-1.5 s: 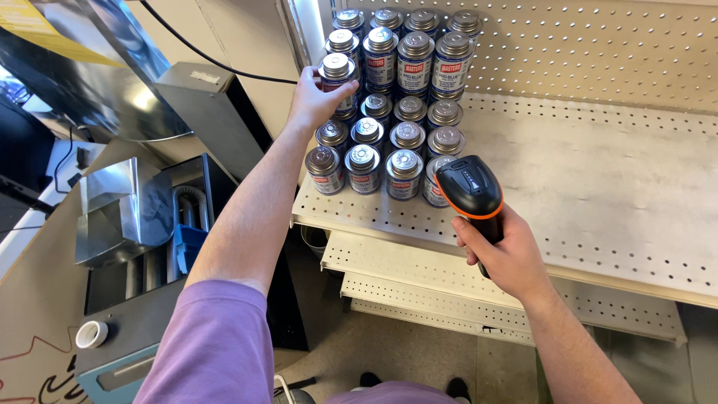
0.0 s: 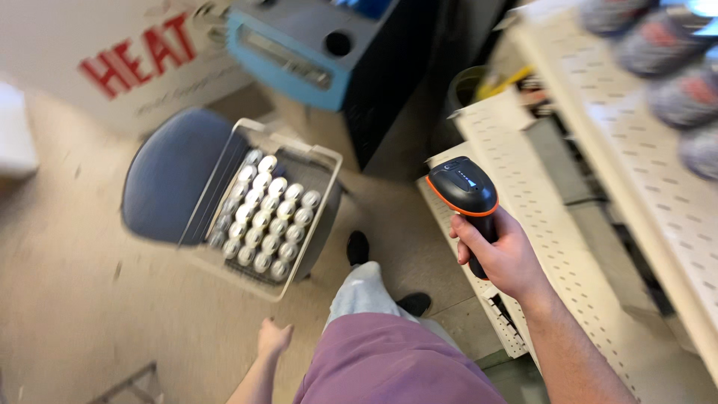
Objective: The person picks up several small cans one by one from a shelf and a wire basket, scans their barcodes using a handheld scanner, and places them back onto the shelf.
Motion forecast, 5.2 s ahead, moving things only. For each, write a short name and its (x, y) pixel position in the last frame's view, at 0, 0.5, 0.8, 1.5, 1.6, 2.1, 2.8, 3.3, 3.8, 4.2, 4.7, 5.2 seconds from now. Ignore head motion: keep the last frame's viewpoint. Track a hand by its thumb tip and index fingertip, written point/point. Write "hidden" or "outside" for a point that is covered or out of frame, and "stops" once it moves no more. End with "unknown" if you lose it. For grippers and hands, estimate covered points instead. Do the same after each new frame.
black and orange barcode scanner: (466, 196) (352, 204) (323, 195) (297, 175) (296, 171) (298, 173) (370, 191) (516, 227) (686, 284) (705, 248) (692, 209) outside
small metal can with red, white and blue label: (268, 166) (268, 166) (268, 166) (268, 166) (268, 166) (271, 168) (318, 187) (436, 195) (593, 165) (651, 125) (668, 76) (716, 86)
left hand: (292, 324)/(269, 320) (290, 299)/(284, 291) (286, 257)/(281, 251) (284, 178)/(261, 167) (286, 177)/(263, 163) (286, 178)/(264, 165) (308, 189)/(314, 180) (421, 191)/(422, 177) (571, 146)/(579, 134) (630, 109)/(649, 75) (647, 61)/(668, 29) (685, 70)/(704, 37)
right hand: (455, 221)/(457, 227) (348, 224)/(353, 233) (317, 210)/(323, 215) (293, 189)/(298, 189) (293, 186)/(297, 185) (294, 187)/(299, 186) (360, 205)/(363, 210) (499, 241)/(495, 249) (636, 294)/(625, 301) (646, 260)/(629, 266) (634, 221)/(621, 231) (671, 239)/(657, 248)

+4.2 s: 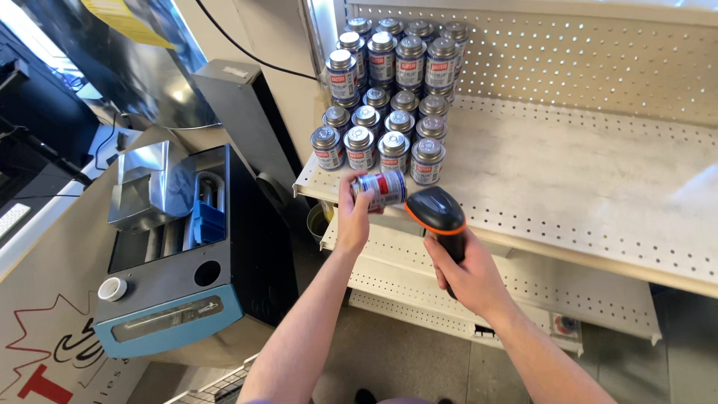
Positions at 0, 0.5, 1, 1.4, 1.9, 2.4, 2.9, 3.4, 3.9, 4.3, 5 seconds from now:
black and orange barcode scanner: (439, 218) (417, 209) (435, 201) (454, 193) (473, 174) (464, 157) (462, 158) (461, 173) (398, 269) (335, 357) outside
small metal can with red, white and blue label: (380, 189) (367, 169) (383, 161) (385, 159) (368, 106) (380, 77) (381, 79) (374, 71) stops
left hand: (369, 188)/(363, 171) (355, 169)/(351, 153) (370, 162)/(364, 147) (376, 155)/(359, 138) (381, 103)/(356, 83) (397, 67)/(376, 52) (402, 76)/(375, 56) (362, 123)/(355, 113) outside outside outside
right hand: (430, 242)/(432, 249) (407, 232)/(412, 239) (425, 226)/(429, 233) (443, 218)/(447, 224) (460, 192)/(464, 203) (451, 174)/(459, 186) (448, 175)/(454, 185) (450, 189)/(455, 204) (403, 290)/(407, 293) (345, 374)/(348, 374) outside

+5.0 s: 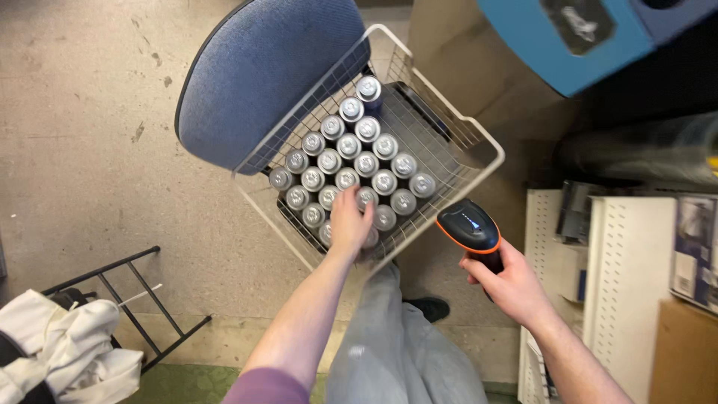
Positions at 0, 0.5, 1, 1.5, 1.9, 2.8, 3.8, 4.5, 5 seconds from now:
black and orange barcode scanner: (471, 232) (433, 171) (452, 170) (588, 264) outside hidden hidden hidden hidden
small metal can with red, white and blue label: (368, 91) (368, 91) (379, 85) (481, 192) (631, 313) outside hidden hidden hidden
left hand: (371, 205)/(358, 189) (379, 109)/(359, 79) (391, 94)/(365, 70) (478, 191)/(468, 172) (635, 314)/(635, 278) outside unknown
right hand: (462, 262)/(465, 258) (428, 194)/(431, 192) (444, 192)/(447, 191) (566, 282)/(555, 271) outside unknown

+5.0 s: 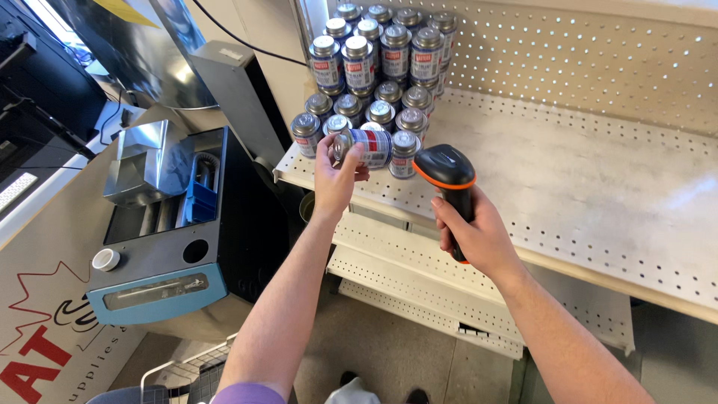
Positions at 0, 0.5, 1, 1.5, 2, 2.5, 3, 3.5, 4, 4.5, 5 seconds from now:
black and orange barcode scanner: (448, 176) (446, 159) (453, 149) (461, 155) (438, 176) (347, 279) (295, 352) (296, 360) (279, 359) (281, 354) (296, 341)
small metal can with red, white and blue label: (363, 148) (380, 76) (396, 68) (396, 75) (379, 67) stops
small metal can with red, white and blue label: (255, 390) (255, 390) (255, 390) (255, 390) (255, 390) (255, 390) (255, 390) (255, 390) (266, 384) (247, 378) (241, 382)
left hand: (358, 144)/(339, 133) (393, 68)/(371, 40) (411, 65)/(398, 40) (411, 75)/(393, 55) (351, 168)/(344, 151) outside outside outside/(240, 398) (277, 396)/(258, 375) (258, 386)/(240, 373) (242, 384)/(223, 387)
right hand: (435, 200)/(439, 206) (432, 181)/(439, 179) (438, 170)/(445, 166) (445, 176)/(452, 174) (425, 198)/(431, 205) (349, 299)/(357, 314) (304, 371)/(307, 373) (300, 378)/(300, 376) (282, 375)/(285, 372) (283, 370)/(286, 368) (297, 361)/(301, 358)

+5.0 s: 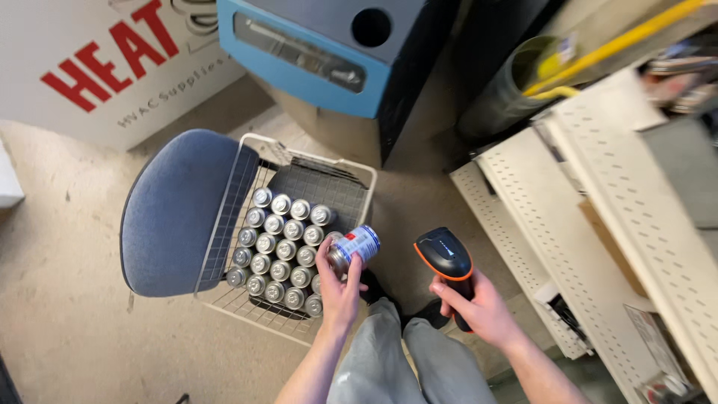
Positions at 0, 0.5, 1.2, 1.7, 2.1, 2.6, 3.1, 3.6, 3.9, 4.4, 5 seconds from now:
black and orange barcode scanner: (445, 260) (592, 311) outside outside outside hidden hidden hidden hidden hidden outside
small metal can with red, white and blue label: (355, 248) (480, 291) (705, 247) outside outside outside outside outside outside hidden hidden
left hand: (358, 257)/(332, 236) (463, 302)/(452, 265) (669, 243)/(680, 204) outside outside outside outside outside outside unknown
right hand: (436, 287)/(439, 283) (569, 341)/(553, 316) outside outside outside outside unknown

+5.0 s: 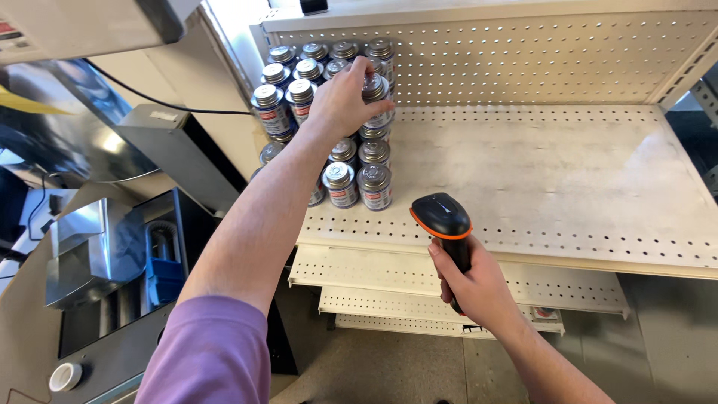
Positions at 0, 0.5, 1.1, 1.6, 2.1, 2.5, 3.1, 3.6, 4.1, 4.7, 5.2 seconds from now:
black and orange barcode scanner: (444, 223) (462, 220) (437, 228) (335, 334) outside outside outside outside (353, 374) (414, 306) (407, 283)
small metal can with red, white and blue label: hidden hidden hidden outside outside outside outside outside outside (348, 343) (329, 272)
left hand: (396, 105)/(370, 76) (391, 108)/(368, 79) (351, 209)/(344, 206) outside outside outside outside outside outside (337, 352)/(335, 334) (320, 282)/(318, 262)
right hand: (432, 248)/(438, 257) (451, 243)/(453, 251) (433, 256)/(435, 259) (344, 357)/(345, 354) outside outside outside outside (361, 400)/(367, 397) (417, 334)/(419, 335) (403, 313)/(406, 315)

